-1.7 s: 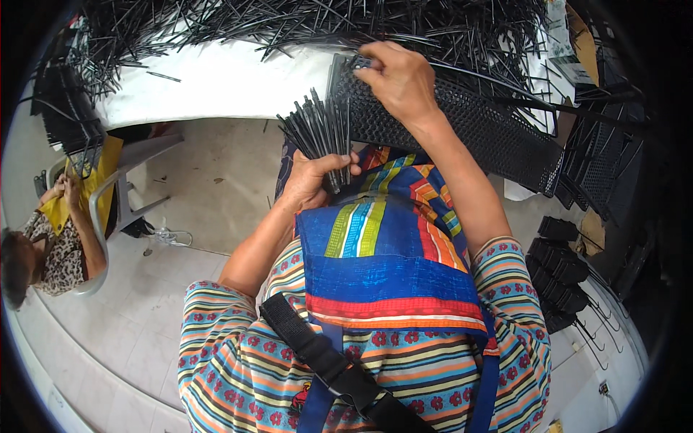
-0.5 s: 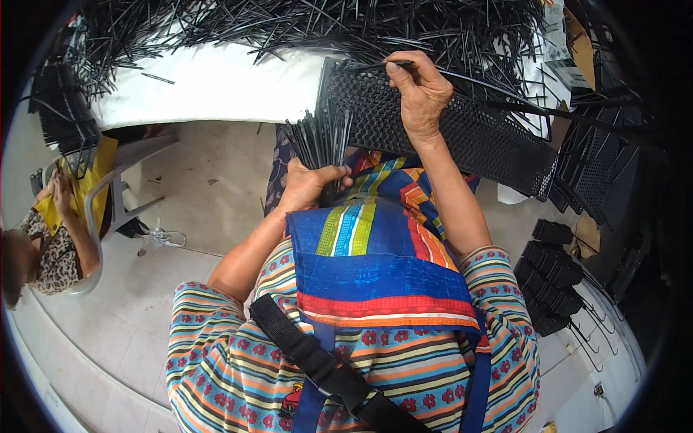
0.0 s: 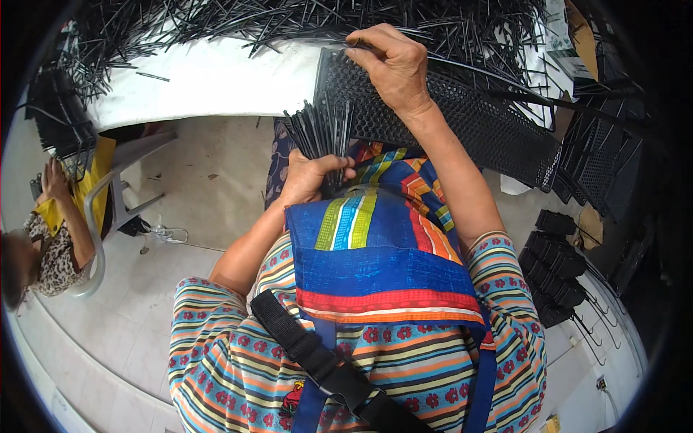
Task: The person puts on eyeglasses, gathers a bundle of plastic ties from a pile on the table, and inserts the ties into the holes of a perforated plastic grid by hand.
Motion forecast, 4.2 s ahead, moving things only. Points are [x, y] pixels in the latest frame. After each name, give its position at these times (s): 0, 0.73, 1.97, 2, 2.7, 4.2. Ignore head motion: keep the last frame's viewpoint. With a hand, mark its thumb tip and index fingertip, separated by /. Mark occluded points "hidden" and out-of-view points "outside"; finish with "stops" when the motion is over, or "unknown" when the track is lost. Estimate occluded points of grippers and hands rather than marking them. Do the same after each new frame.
right hand: [350, 51]/[352, 42] [346, 114]/[351, 111] [368, 77]/[378, 72] [369, 86]/[380, 80] [358, 123]/[366, 129] [409, 59]/[415, 57]

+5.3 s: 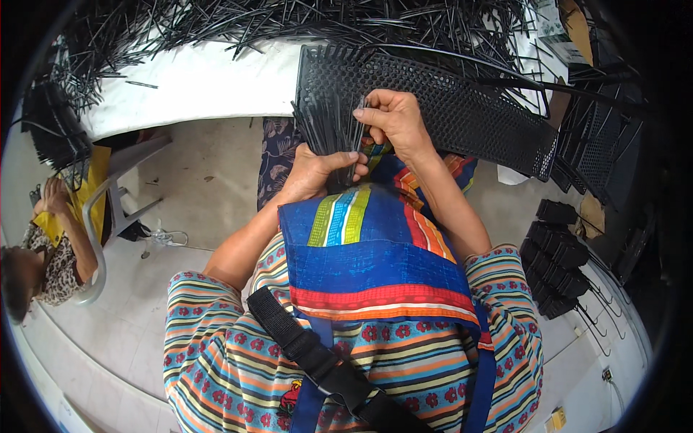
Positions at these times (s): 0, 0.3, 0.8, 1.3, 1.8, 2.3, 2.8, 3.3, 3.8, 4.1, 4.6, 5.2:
bundle of black plastic ties: [334, 136] [313, 129] [328, 137] [332, 134] [325, 133] [335, 131] [334, 132] [334, 134] [329, 134] [337, 147] [332, 144] [337, 136]
left hand: [355, 155]/[358, 149] [338, 148]/[338, 141] [349, 156]/[353, 156] [350, 157]/[354, 153] [344, 149]/[348, 146] [353, 154]/[358, 153] [353, 155]/[357, 152] [361, 153]/[363, 146] [352, 146]/[355, 137] [354, 166]/[358, 161] [348, 165]/[354, 160] [355, 159]/[361, 151]
right hand: [355, 112]/[359, 115] [409, 76]/[408, 75] [398, 59]/[402, 54] [371, 91]/[377, 89] [435, 71]/[437, 71] [414, 63]/[420, 63] [404, 54]/[403, 49] [382, 103]/[383, 102] [439, 64]/[445, 63] [438, 69]/[444, 67] [415, 57]/[420, 56] [359, 116]/[361, 117]

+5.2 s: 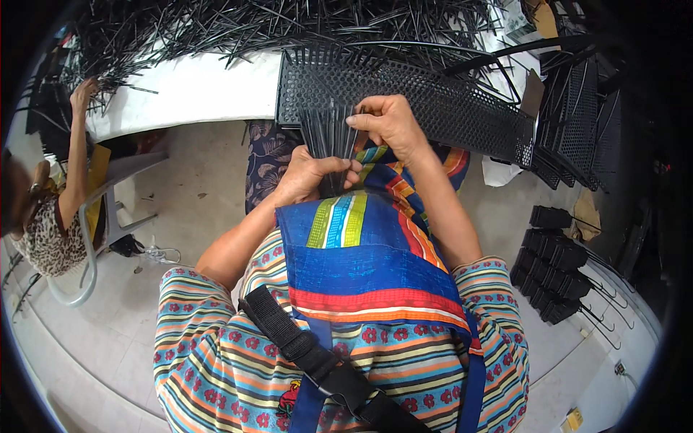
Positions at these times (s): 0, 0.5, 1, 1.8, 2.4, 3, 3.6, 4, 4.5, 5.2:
bundle of black plastic ties: [329, 141] [321, 141] [321, 145] [321, 143] [300, 146] [305, 148] [313, 153] [307, 146] [302, 144] [315, 148]
left hand: [347, 162]/[352, 155] [337, 157]/[341, 154] [337, 160]/[340, 162] [338, 159]/[341, 158] [322, 157]/[325, 150] [326, 162]/[328, 154] [329, 171]/[334, 167] [324, 160]/[328, 153] [325, 156]/[328, 144] [331, 164]/[335, 159]
right hand: [350, 120]/[352, 122] [434, 72]/[436, 68] [425, 69]/[428, 67] [360, 111]/[365, 106] [353, 57]/[357, 53] [346, 53]/[349, 48] [323, 52]/[325, 46] [315, 50]/[314, 45] [342, 99]/[343, 102] [354, 56]/[358, 50]

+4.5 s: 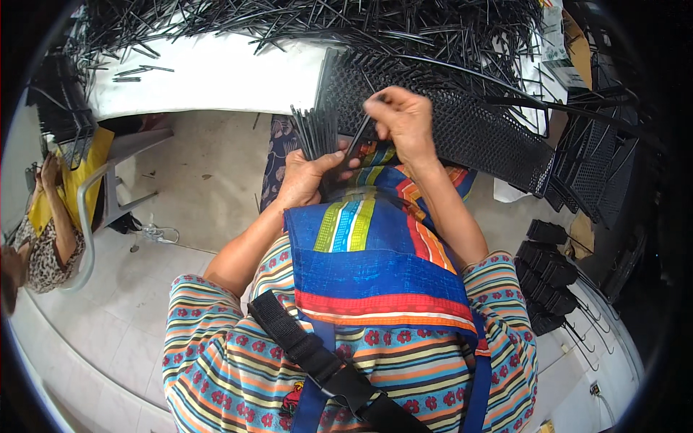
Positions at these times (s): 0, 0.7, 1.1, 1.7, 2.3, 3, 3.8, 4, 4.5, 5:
bundle of black plastic ties: [318, 141] [331, 145] [334, 146] [335, 144] [328, 138] [336, 144] [335, 141] [333, 141] [323, 142] [332, 145]
left hand: [341, 155]/[344, 143] [346, 163]/[350, 159] [348, 166]/[354, 161] [350, 163]/[357, 160] [351, 153]/[354, 151] [348, 168]/[355, 165] [351, 161]/[356, 157] [350, 161]/[355, 155] [345, 158]/[349, 149] [348, 163]/[353, 159]
right hand: [366, 102]/[366, 104] [386, 61]/[391, 56] [374, 67]/[381, 60] [364, 66]/[363, 57] [357, 109]/[363, 117] [403, 83]/[408, 72] [372, 54]/[372, 49] [364, 67]/[365, 58] [396, 90]/[395, 87] [406, 64]/[408, 57]

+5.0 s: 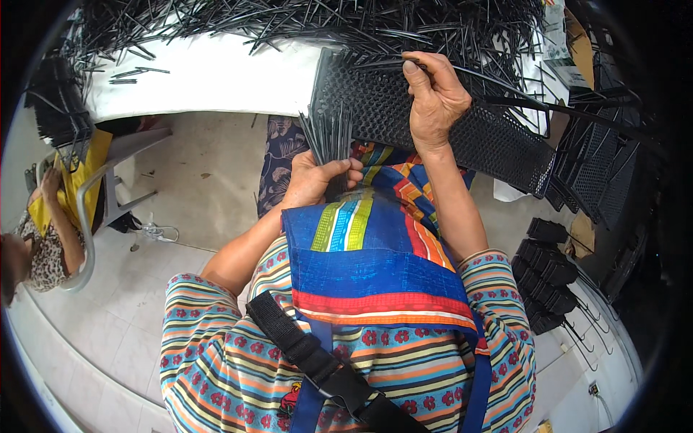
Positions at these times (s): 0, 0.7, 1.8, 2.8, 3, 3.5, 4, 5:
right hand: [404, 63]/[406, 56] [374, 53]/[372, 46] [416, 63]/[421, 58] [385, 61]/[385, 53] [368, 109]/[370, 106] [426, 73]/[430, 68] [396, 65]/[402, 59] [366, 125]/[364, 123]

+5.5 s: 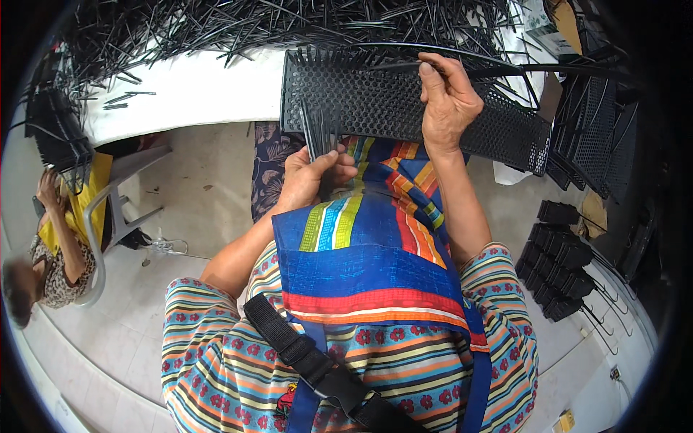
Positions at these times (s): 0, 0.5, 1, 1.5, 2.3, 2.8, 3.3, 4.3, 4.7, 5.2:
bundle of black plastic ties: [321, 139] [326, 142] [327, 143] [329, 142] [336, 151] [348, 146] [335, 141] [349, 138] [356, 136] [345, 133]
small bunch of black plastic ties: hidden hidden hidden hidden hidden [369, 137] [391, 124] [385, 59] hidden hidden
left hand: [332, 153]/[339, 151] [338, 156]/[344, 154] [340, 161]/[346, 160] [339, 160]/[346, 157] [347, 178]/[357, 166] [361, 160]/[369, 152] [346, 150]/[353, 147] [356, 150]/[366, 147] [365, 150]/[374, 147] [354, 144]/[364, 140]
right hand: [421, 65]/[421, 58] [397, 61]/[401, 55] [409, 62]/[411, 55] [378, 60]/[381, 54] [330, 126]/[309, 114] [367, 127]/[373, 133] [405, 109]/[403, 106] [384, 59]/[386, 54] [380, 103]/[385, 98] [437, 75]/[440, 73]

